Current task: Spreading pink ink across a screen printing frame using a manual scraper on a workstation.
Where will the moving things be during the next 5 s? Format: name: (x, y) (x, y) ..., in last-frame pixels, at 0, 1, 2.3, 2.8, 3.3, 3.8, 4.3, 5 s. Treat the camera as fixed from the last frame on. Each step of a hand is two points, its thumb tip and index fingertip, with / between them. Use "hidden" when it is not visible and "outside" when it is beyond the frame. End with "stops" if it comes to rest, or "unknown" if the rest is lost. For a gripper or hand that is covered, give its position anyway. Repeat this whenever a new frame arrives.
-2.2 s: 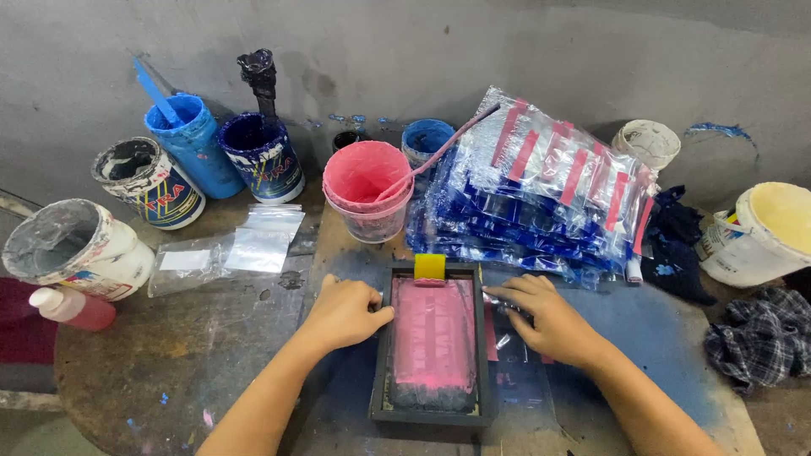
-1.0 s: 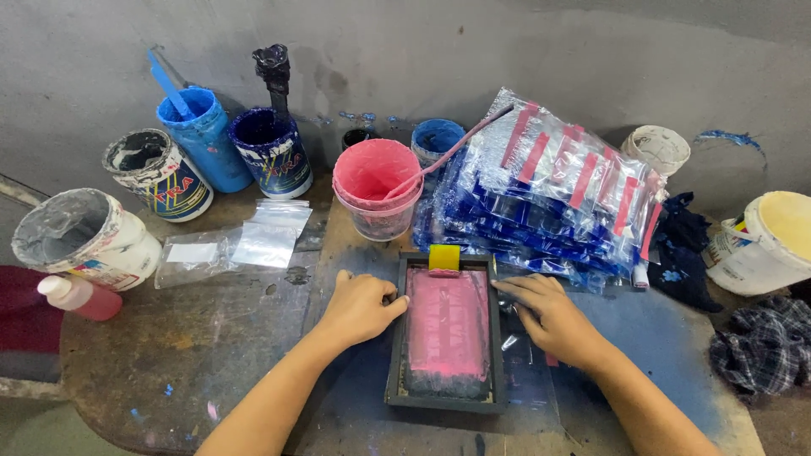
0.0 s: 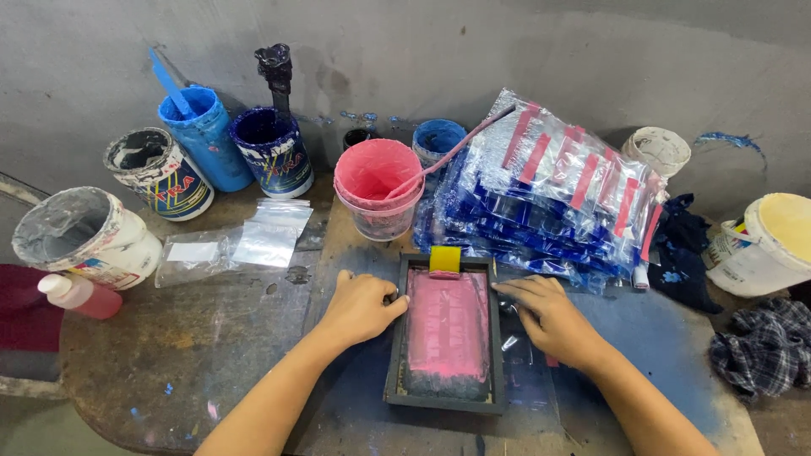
yellow scraper: (445, 260) (445, 260) (445, 260) (445, 260) (445, 260) (439, 262) (440, 309) (455, 275)
left hand: (410, 293)/(385, 317) (410, 296)/(384, 319) (410, 298)/(389, 316) (388, 285)/(374, 292) (407, 342)/(407, 266) (410, 366)/(407, 276) (402, 366)/(409, 266) (400, 366)/(409, 266)
right hand: (518, 303)/(494, 289) (522, 305)/(494, 294) (519, 305)/(493, 295) (518, 304)/(508, 281) (514, 285)/(507, 272) (452, 255)/(445, 247) (451, 323)/(449, 310) (470, 276)/(471, 280)

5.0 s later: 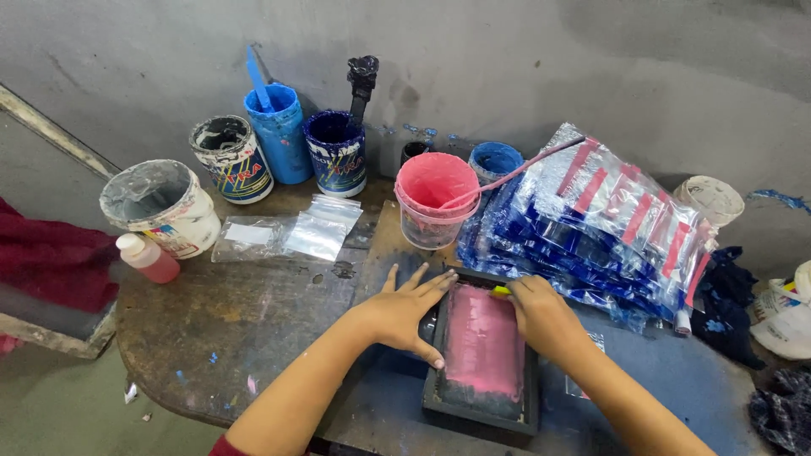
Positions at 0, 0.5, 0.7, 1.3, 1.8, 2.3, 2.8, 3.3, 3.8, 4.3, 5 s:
yellow scraper: (502, 291) (490, 371) (498, 336) (482, 354) (488, 295) (466, 355) (473, 286) (459, 342) (493, 294) (483, 373) (502, 305)
left hand: (442, 370)/(456, 277) (444, 367)/(456, 277) (442, 369)/(456, 276) (443, 367)/(456, 276) (443, 370)/(454, 274) (444, 368)/(455, 276) (446, 367)/(443, 291) (436, 387)/(442, 293) stops
right hand: (511, 296)/(509, 300) (518, 388)/(491, 364) (518, 347)/(500, 338) (512, 371)/(482, 349) (506, 307)/(492, 296) (495, 371)/(468, 348) (488, 293)/(475, 284) (486, 353)/(460, 338) (510, 305)/(496, 294) (508, 387)/(483, 366) (519, 312)/(504, 303)

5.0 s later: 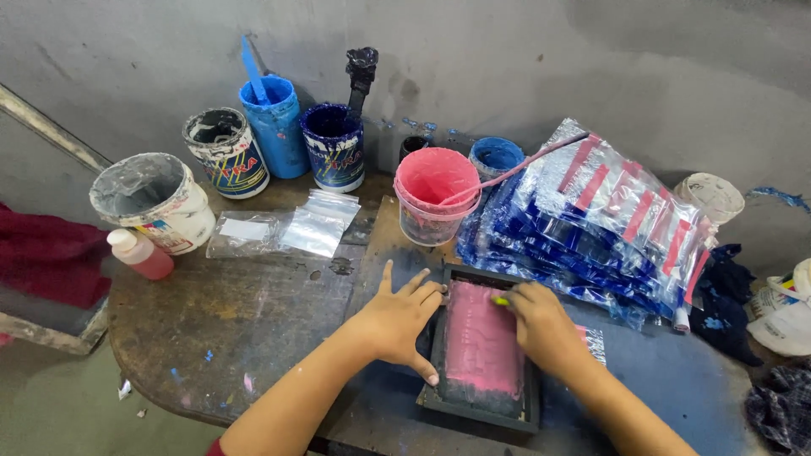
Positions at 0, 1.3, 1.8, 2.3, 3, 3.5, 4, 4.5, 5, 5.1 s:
yellow scraper: (501, 301) (481, 344) (502, 288) (486, 362) (477, 303) (474, 348) (465, 294) (468, 327) (463, 333) (465, 360)
left hand: (437, 385)/(441, 295) (434, 386)/(442, 294) (442, 363)/(437, 300) (441, 352)/(442, 271) (440, 353)/(440, 271) (443, 354)/(441, 273) (443, 356)/(447, 283) (445, 356)/(442, 292) stops
right hand: (517, 309)/(502, 300) (486, 363)/(479, 343) (507, 293)/(505, 286) (516, 376)/(489, 356) (505, 318)/(476, 298) (503, 356)/(477, 350) (496, 311)/(467, 295) (496, 335)/(468, 329) (492, 343)/(463, 327) (492, 370)/(465, 352)

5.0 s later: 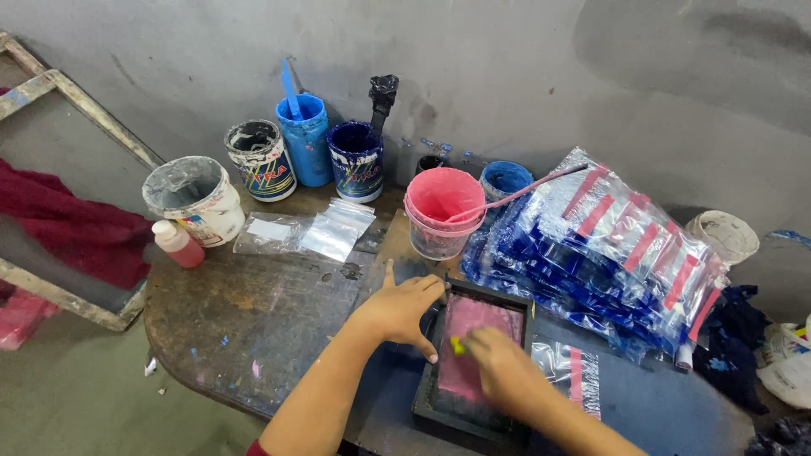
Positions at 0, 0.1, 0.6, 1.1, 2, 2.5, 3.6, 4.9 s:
yellow scraper: (457, 345) (457, 371) (485, 298) (475, 388) (491, 394) (477, 311) (476, 338) (467, 368)
right hand: (485, 358)/(458, 340) (483, 384)/(457, 363) (495, 304)/(490, 299) (505, 401)/(478, 383) (511, 406)/(494, 387) (481, 327)/(477, 311) (504, 351)/(476, 336) (495, 379)/(470, 364)

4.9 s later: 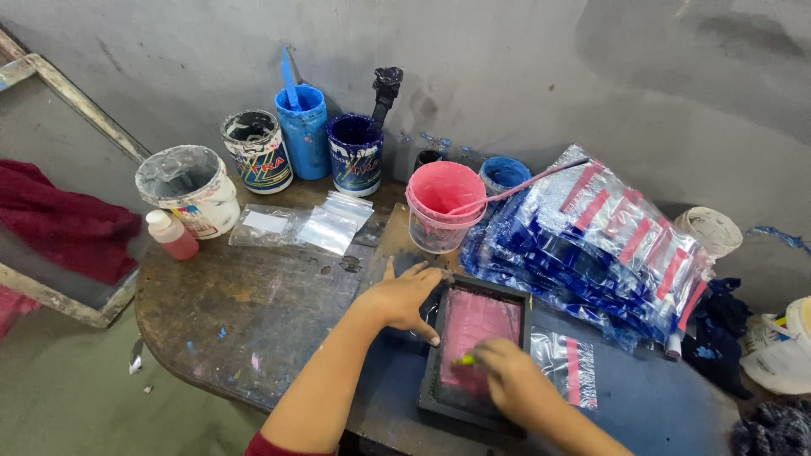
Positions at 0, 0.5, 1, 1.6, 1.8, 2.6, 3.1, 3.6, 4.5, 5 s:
yellow scraper: (466, 360) (482, 319) (484, 334) (457, 347) (460, 372) (482, 378) (483, 297) (472, 382) (463, 377) (496, 323)
right hand: (494, 370)/(468, 356) (500, 331)/(486, 321) (509, 343)/(484, 335) (481, 359)/(460, 344) (481, 379)/(462, 366) (509, 392)/(486, 375) (492, 302)/(487, 297) (499, 392)/(475, 376) (486, 384)/(467, 371) (508, 330)/(497, 321)

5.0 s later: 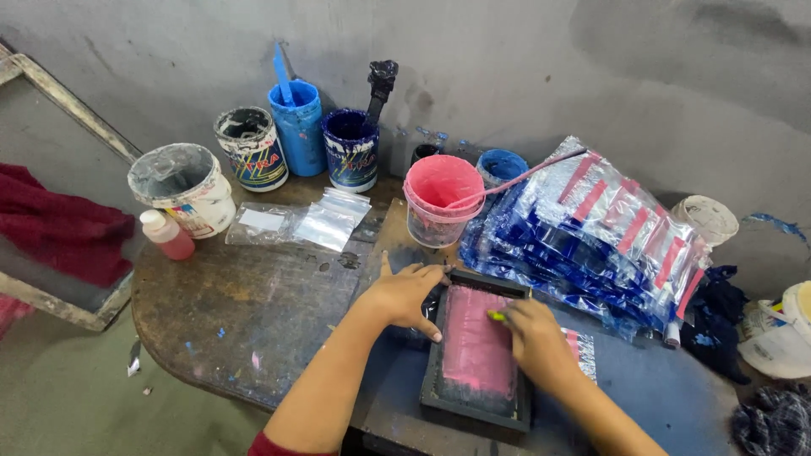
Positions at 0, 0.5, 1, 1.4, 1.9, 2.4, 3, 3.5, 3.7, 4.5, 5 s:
yellow scraper: (495, 315) (500, 345) (478, 326) (480, 310) (460, 354) (487, 284) stops
left hand: (439, 340)/(442, 271) (438, 340)/(442, 272) (438, 342)/(443, 275) (439, 343)/(442, 273) (444, 342)/(439, 282) (442, 341)/(438, 284) (448, 346)/(447, 275) (453, 315)/(425, 323) (448, 318)/(418, 312) stops
right hand: (508, 323)/(497, 314) (521, 359)/(503, 343) (498, 339)/(481, 322) (495, 317)/(480, 311) (475, 360)/(461, 350) (496, 275)/(490, 278) (568, 296)/(559, 288) (586, 348)/(585, 343) (587, 348)/(584, 346) stops

